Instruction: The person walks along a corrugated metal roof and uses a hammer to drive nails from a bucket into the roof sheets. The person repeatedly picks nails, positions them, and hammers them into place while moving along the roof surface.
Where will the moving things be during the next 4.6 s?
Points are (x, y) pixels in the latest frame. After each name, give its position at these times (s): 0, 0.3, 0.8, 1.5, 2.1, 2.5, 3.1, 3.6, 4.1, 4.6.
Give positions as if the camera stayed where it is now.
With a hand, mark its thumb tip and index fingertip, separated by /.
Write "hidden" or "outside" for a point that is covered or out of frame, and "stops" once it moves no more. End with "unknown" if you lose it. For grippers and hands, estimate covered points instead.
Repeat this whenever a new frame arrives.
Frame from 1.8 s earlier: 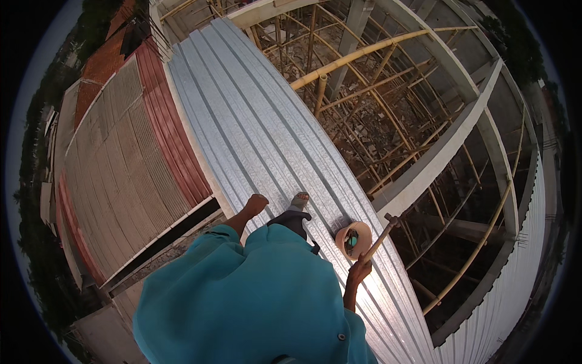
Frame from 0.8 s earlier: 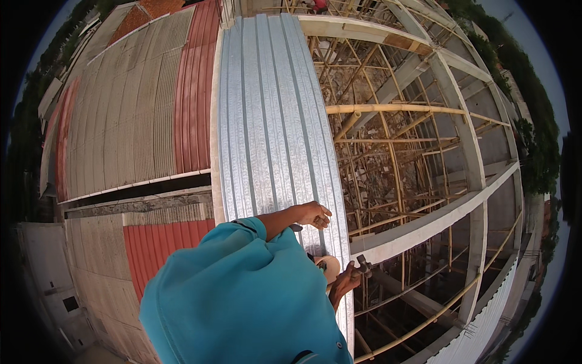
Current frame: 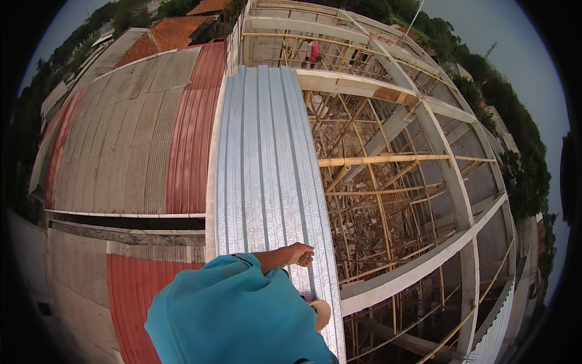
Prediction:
wooden-handled hammer: hidden hidden hidden (270, 346) (238, 351) (242, 351) (252, 362) outside outside outside
left hand: (313, 248)/(313, 255) (312, 253)/(315, 254) (302, 266)/(306, 266) (315, 267)/(306, 268) (323, 304)/(318, 301) (309, 295)/(307, 288) (348, 320)/(346, 316) (335, 340)/(333, 337) outside outside
right hand: (317, 296)/(313, 304) (320, 298)/(314, 306) (307, 317)/(294, 326) (263, 343)/(266, 342) (234, 345)/(230, 346) (241, 346)/(235, 346) (253, 358)/(245, 354) outside outside outside

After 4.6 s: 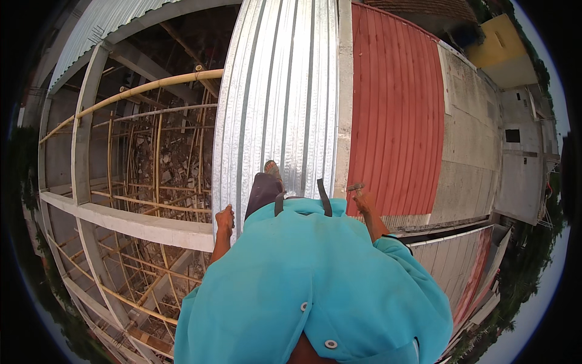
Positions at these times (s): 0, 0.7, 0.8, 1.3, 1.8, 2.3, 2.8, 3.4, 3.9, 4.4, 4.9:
wooden-handled hammer: (356, 192) (361, 120) (366, 100) (370, 20) (351, 20) outside outside outside outside outside outside
left hand: (231, 206)/(233, 214) (244, 108)/(245, 115) (254, 94)/(255, 101) (271, 33)/(271, 37) outside outside outside outside outside outside outside
right hand: (353, 196)/(357, 203) (357, 119)/(361, 126) (364, 99)/(368, 105) (367, 21)/(370, 27) (348, 20)/(351, 23) outside outside outside outside outside outside

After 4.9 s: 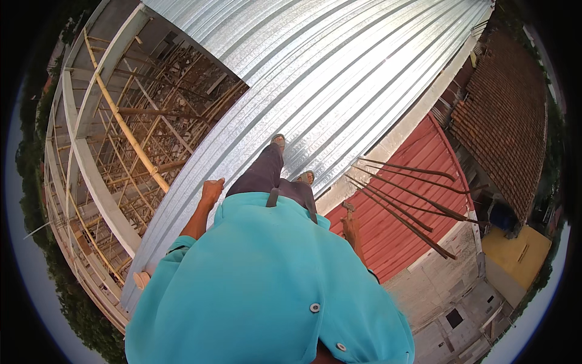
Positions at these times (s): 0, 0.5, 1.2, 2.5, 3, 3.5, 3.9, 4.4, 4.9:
wooden-handled hammer: (349, 214) (357, 159) (322, 98) (318, 63) (291, 7) outside outside outside outside
left hand: (223, 179)/(222, 191) (228, 132)/(229, 144) (221, 156)/(225, 165) (202, 126)/(206, 133) (200, 4)/(200, 10) (207, 17)/(206, 20) outside outside outside
right hand: (342, 219)/(345, 225) (348, 165)/(355, 167) (319, 105)/(325, 106) (311, 62)/(325, 74) (289, 7)/(295, 12) outside outside outside outside

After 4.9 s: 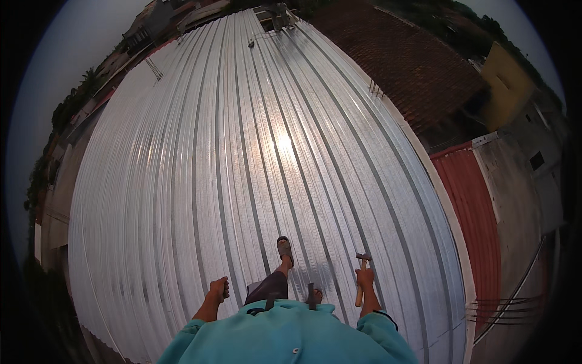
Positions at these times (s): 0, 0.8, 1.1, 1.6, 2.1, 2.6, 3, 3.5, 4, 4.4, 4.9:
wooden-handled hammer: (363, 270) (339, 205) (342, 184) (345, 121) (317, 114) (328, 98) (316, 49) (301, 79) (295, 42) (280, 48) (293, 51)
left hand: (227, 277)/(225, 283) (237, 188)/(236, 193) (238, 170)/(237, 174) (249, 120)/(248, 122) (231, 101)/(230, 104) (255, 75)/(254, 77) (226, 94)/(225, 97) (240, 60)/(240, 63) (231, 67)/(231, 68) (228, 54)/(227, 55) (257, 34)/(255, 36)
right hand: (356, 271)/(361, 274) (332, 204)/(336, 208) (336, 184)/(340, 188) (339, 119)/(345, 124) (313, 113)/(315, 115) (324, 96)/(328, 99) (312, 49)/(315, 51) (296, 80)/(300, 81) (292, 42)/(296, 43) (276, 47)/(280, 50) (291, 51)/(294, 52)

